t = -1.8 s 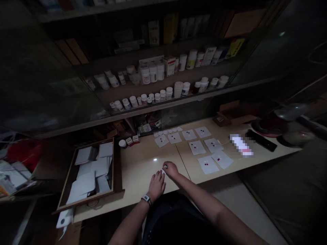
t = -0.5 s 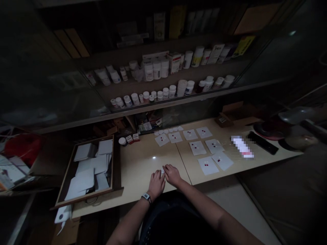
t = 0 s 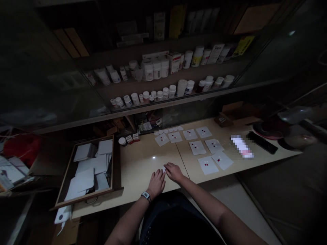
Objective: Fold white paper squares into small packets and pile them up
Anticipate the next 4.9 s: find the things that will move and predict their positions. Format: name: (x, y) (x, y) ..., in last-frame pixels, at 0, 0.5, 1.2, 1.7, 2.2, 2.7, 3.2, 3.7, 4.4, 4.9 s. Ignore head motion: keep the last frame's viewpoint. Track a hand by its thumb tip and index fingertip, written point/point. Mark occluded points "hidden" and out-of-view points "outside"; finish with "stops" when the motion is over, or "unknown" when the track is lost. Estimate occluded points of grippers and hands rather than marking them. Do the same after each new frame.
left hand: (165, 182)/(166, 172) (165, 181)/(166, 173) (166, 181)/(166, 172) (165, 181)/(166, 173) (160, 175)/(163, 170) (159, 173)/(160, 170) (158, 172)/(161, 169) (159, 173)/(161, 174) stops

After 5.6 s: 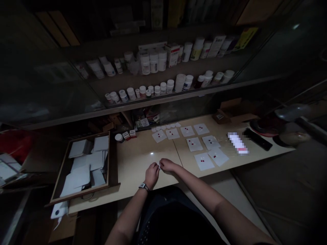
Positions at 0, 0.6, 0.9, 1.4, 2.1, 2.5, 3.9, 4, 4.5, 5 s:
small folded white paper packet: (159, 165) (159, 165) (159, 164) (158, 163) (159, 164) (159, 165) (158, 163) (158, 161) (165, 150) (174, 135)
left hand: (159, 168)/(160, 169) (159, 167)/(161, 166) (159, 167)/(160, 167) (157, 166)/(159, 165) (157, 172)/(160, 163) (159, 175)/(162, 166) (149, 171)/(152, 169) (149, 170)/(152, 168) (152, 163)/(154, 161) (157, 161)/(158, 160)
right hand: (161, 166)/(160, 168) (162, 168)/(159, 166) (161, 167)/(161, 168) (160, 165)/(160, 166) (160, 163)/(162, 163) (159, 162)/(163, 161) (162, 165)/(158, 158) (160, 165)/(156, 157) (167, 151)/(165, 148) unknown

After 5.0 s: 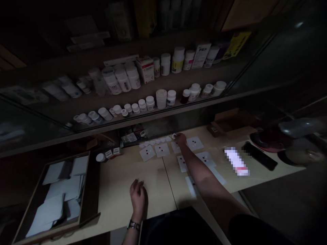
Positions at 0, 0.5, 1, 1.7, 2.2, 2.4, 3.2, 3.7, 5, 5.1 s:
small folded white paper packet: (163, 152) (172, 137) stops
white paper square with red pills: (147, 153) (147, 153) (147, 153) (141, 187) (139, 190) (139, 190) (138, 190) (138, 190) (141, 187) (141, 187)
left hand: (141, 187)/(143, 183) (141, 184)/(143, 179) (136, 170)/(137, 163) (133, 202)/(138, 195) (136, 210)/(140, 199) (136, 210)/(140, 199) (136, 209)/(140, 199) (136, 208)/(140, 198) (140, 200)/(143, 192) (139, 200)/(142, 192)

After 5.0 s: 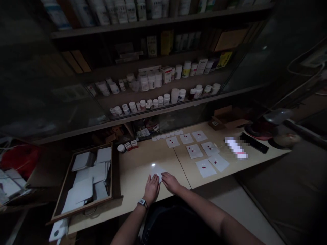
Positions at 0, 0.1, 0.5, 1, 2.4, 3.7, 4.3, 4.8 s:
left hand: (158, 184)/(160, 177) (158, 184)/(160, 177) (154, 178)/(156, 180) (153, 175)/(154, 171) (161, 182)/(160, 172) (160, 183)/(161, 182) (161, 182)/(162, 183) (159, 178)/(160, 180)
right hand: (163, 180)/(161, 180) (163, 180)/(161, 180) (163, 177)/(160, 178) (161, 170)/(160, 172) (164, 182)/(160, 173) (165, 178)/(162, 176) stops

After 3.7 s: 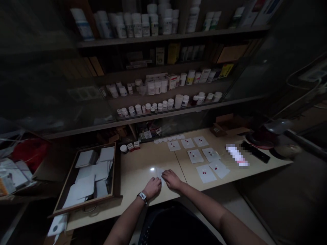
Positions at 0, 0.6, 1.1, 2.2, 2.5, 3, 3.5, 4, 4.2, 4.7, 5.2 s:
left hand: (160, 186)/(161, 185) (161, 185)/(161, 185) (159, 181)/(160, 183) (159, 183)/(162, 176) (159, 184)/(162, 176) (159, 175)/(162, 176) (156, 169)/(155, 166) (156, 169)/(156, 165) (156, 171)/(158, 171) (158, 173)/(160, 175) (161, 181)/(162, 177)
right hand: (165, 181)/(162, 179) (166, 181)/(162, 179) (164, 180)/(162, 179) (162, 175)/(162, 174) (163, 179)/(159, 174) stops

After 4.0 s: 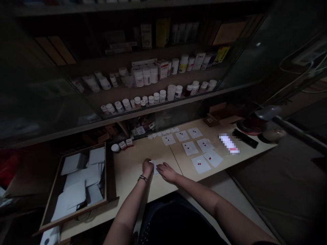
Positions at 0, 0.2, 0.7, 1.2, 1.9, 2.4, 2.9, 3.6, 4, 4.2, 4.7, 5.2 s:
left hand: (151, 165)/(152, 161) (152, 168)/(153, 167) (154, 169)/(156, 171) (157, 177)/(159, 172) (155, 180)/(158, 173) (155, 180)/(158, 174) (155, 181)/(158, 173) (154, 180)/(157, 175) (154, 180)/(157, 174) (153, 181)/(157, 175) (154, 182)/(158, 175) (156, 182)/(158, 175)
right hand: (161, 175)/(155, 170) (162, 175)/(156, 170) (161, 174)/(155, 170) (160, 174)/(156, 170) (163, 175)/(157, 169) (161, 176)/(156, 169) (157, 180)/(154, 170) (158, 166)/(157, 166) (155, 169)/(155, 167) (156, 169)/(156, 168) (156, 169)/(156, 169) (158, 172)/(158, 173)

